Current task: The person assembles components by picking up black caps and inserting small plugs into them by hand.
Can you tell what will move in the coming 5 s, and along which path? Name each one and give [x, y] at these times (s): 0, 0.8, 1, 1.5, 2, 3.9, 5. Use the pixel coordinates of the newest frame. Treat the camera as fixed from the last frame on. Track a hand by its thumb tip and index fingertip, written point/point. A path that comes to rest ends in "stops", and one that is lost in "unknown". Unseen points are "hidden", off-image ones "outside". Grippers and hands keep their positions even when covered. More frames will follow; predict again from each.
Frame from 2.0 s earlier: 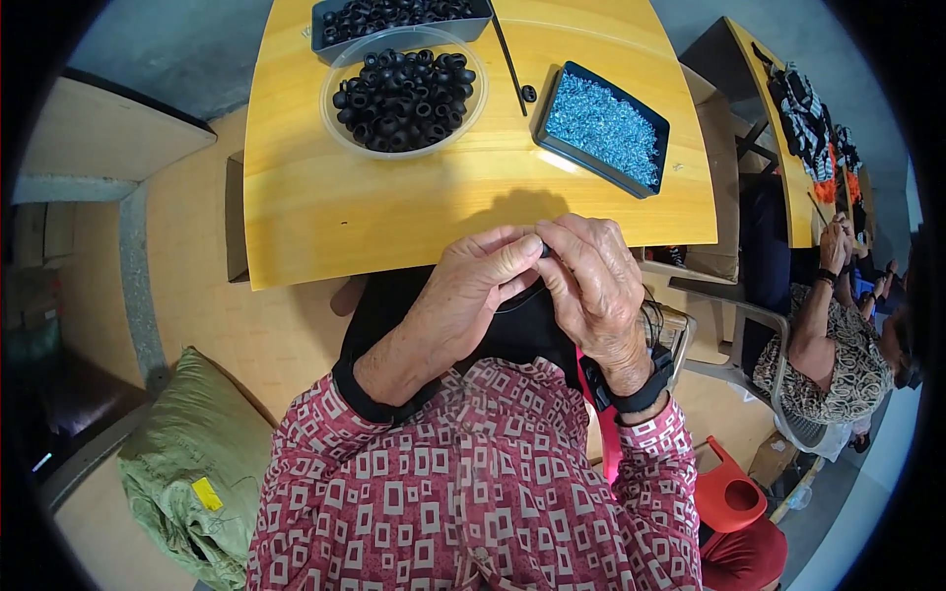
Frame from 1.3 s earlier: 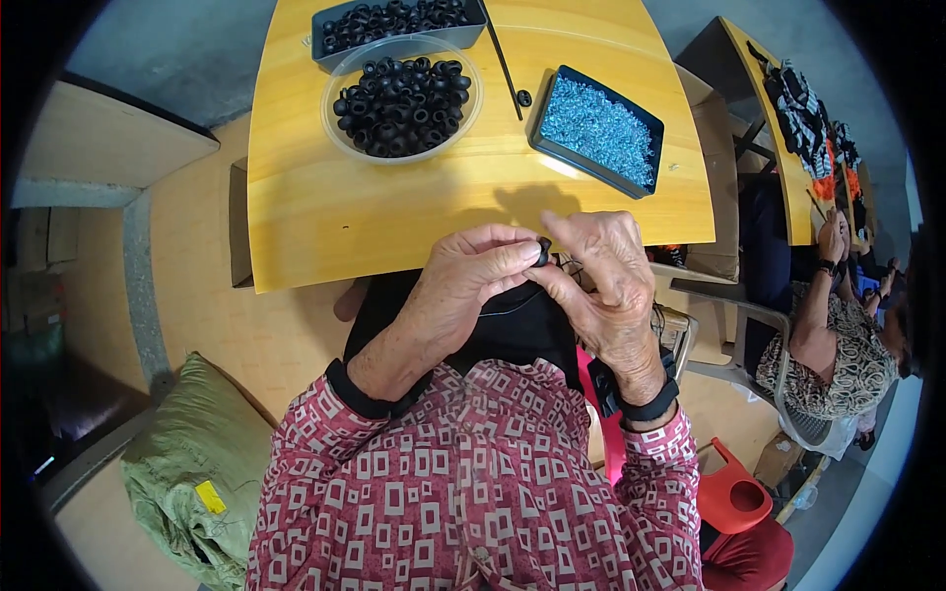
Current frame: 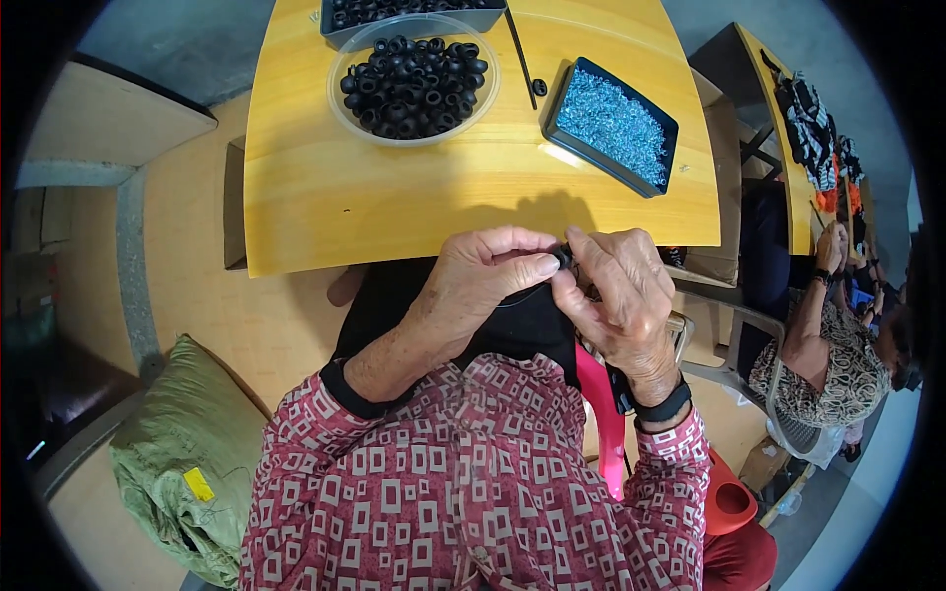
black round cap: [559, 259] [557, 263] [553, 261] [561, 277] [564, 272] [548, 280] [556, 264]
small black plug: [568, 256] [567, 261] [564, 260] [574, 278] [593, 260] [556, 275] [563, 262]
left hand: [548, 264]/[553, 246] [549, 272]/[558, 259] [546, 271]/[551, 254] [551, 284]/[567, 268] [555, 280]/[566, 261] [541, 270]/[552, 264] [543, 252]/[557, 261]
right hand: [568, 271]/[578, 233] [579, 279]/[578, 261] [574, 276]/[579, 262] [583, 291]/[582, 266] [595, 270]/[590, 250] [554, 285]/[566, 254] [558, 269]/[569, 244]

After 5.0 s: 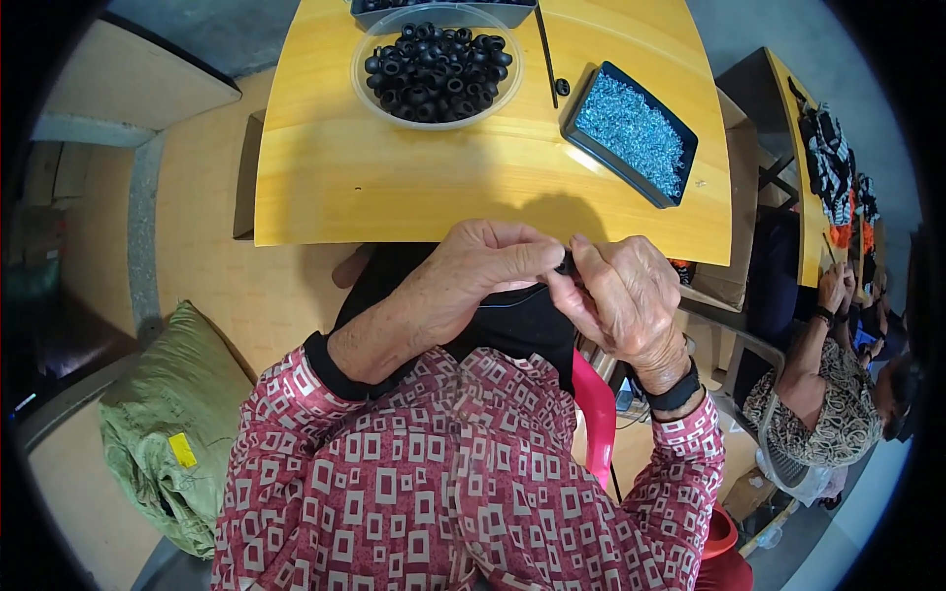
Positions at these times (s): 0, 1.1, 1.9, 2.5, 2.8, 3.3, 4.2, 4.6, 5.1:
black round cap: [563, 263] [559, 263] [554, 244] [552, 226] [553, 231] [550, 232] [552, 254] [552, 250] [555, 259]
small black plug: [571, 262] [568, 260] [599, 224] [589, 233] [582, 224] [565, 230] [562, 240] [561, 244] [564, 254]
left hand: [551, 249]/[564, 260] [548, 249]/[562, 258] [545, 252]/[560, 244] [539, 226]/[558, 215] [542, 238]/[555, 217] [541, 243]/[551, 223] [546, 245]/[555, 248] [541, 239]/[558, 239] [543, 256]/[553, 223]
right hand: [564, 269]/[578, 243] [559, 268]/[580, 264] [599, 247]/[600, 221] [589, 252]/[591, 226] [585, 238]/[588, 216] [569, 251]/[576, 217] [554, 271]/[564, 230] [548, 276]/[569, 223] [556, 279]/[572, 232]

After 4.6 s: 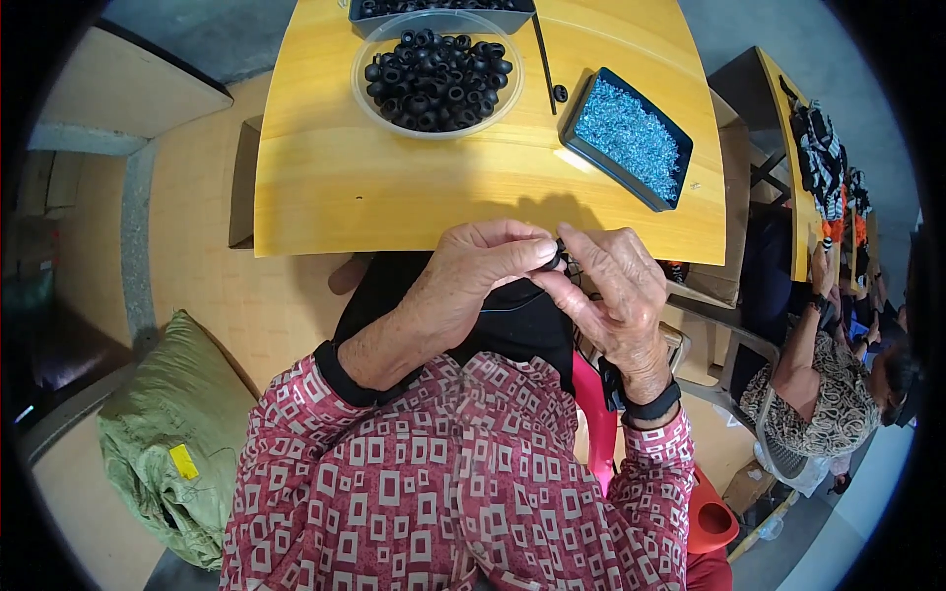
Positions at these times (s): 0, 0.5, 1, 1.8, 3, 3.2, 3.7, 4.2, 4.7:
black round cap: [553, 256] [556, 264] [563, 274] [564, 265] [560, 260] [560, 258] [559, 258] [558, 257] [556, 266]
small black plug: [562, 250] [564, 260] [572, 265] [582, 261] [569, 258] stops
left hand: [543, 246]/[558, 245] [544, 262]/[553, 228] [548, 271]/[555, 257] [548, 269]/[558, 251] [545, 264]/[553, 248] stops
right hand: [549, 282]/[569, 229] [556, 284]/[573, 238] [586, 276]/[578, 247] [590, 276]/[594, 257] [573, 277]/[567, 248] [560, 278]/[569, 237] [556, 280]/[558, 243] [554, 284]/[568, 233] [559, 281]/[572, 240]

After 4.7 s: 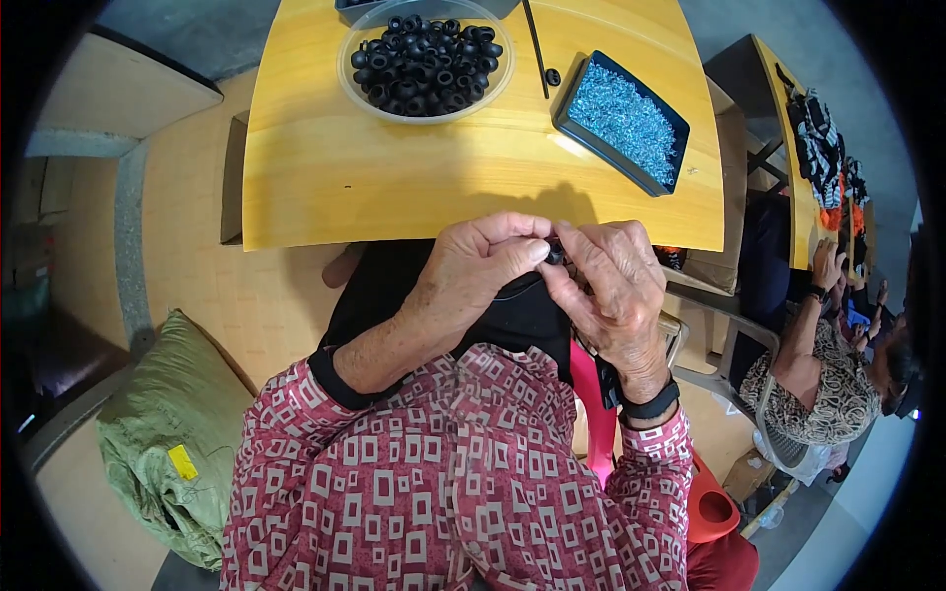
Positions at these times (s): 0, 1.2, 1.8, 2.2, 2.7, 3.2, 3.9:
black round cap: [551, 253] [557, 261] [555, 264] [559, 269] [560, 271] [556, 264] [565, 267]
small black plug: [559, 247] [567, 254] hidden hidden hidden [564, 261] [572, 266]
left hand: [542, 247]/[551, 234] [548, 268]/[555, 249] [544, 269]/[550, 232] [549, 268]/[555, 220] [556, 256]/[564, 258] [547, 253]/[558, 249] [554, 269]/[560, 262]
right hand: [555, 269]/[568, 226] [574, 269]/[574, 239] [554, 284]/[566, 241] [559, 278]/[570, 246] [560, 275]/[574, 244] [549, 279]/[568, 237] [571, 277]/[579, 256]

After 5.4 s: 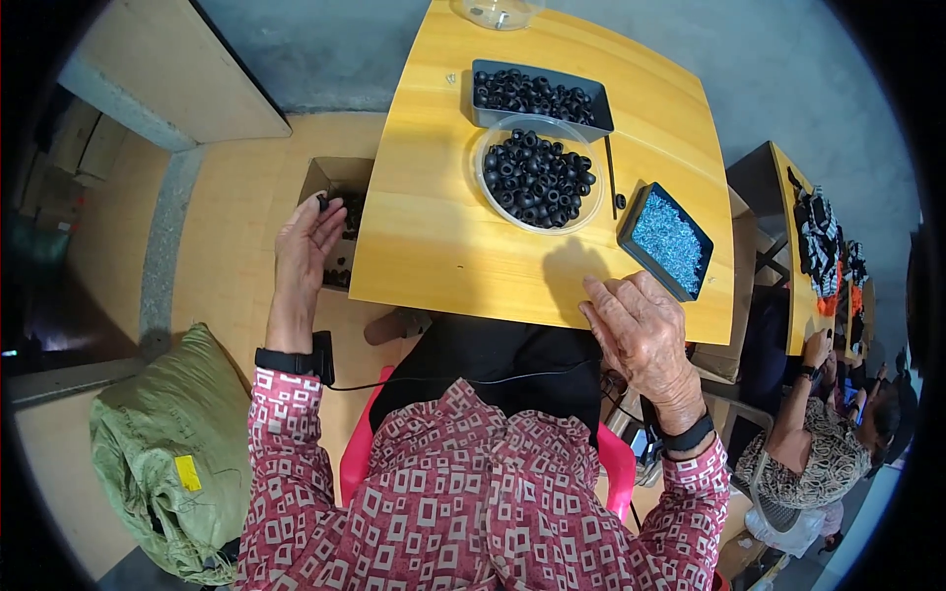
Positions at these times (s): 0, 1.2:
left hand: [315, 200]/[327, 194] [494, 287]/[507, 276]
right hand: [596, 312]/[598, 284] [566, 180]/[568, 167]

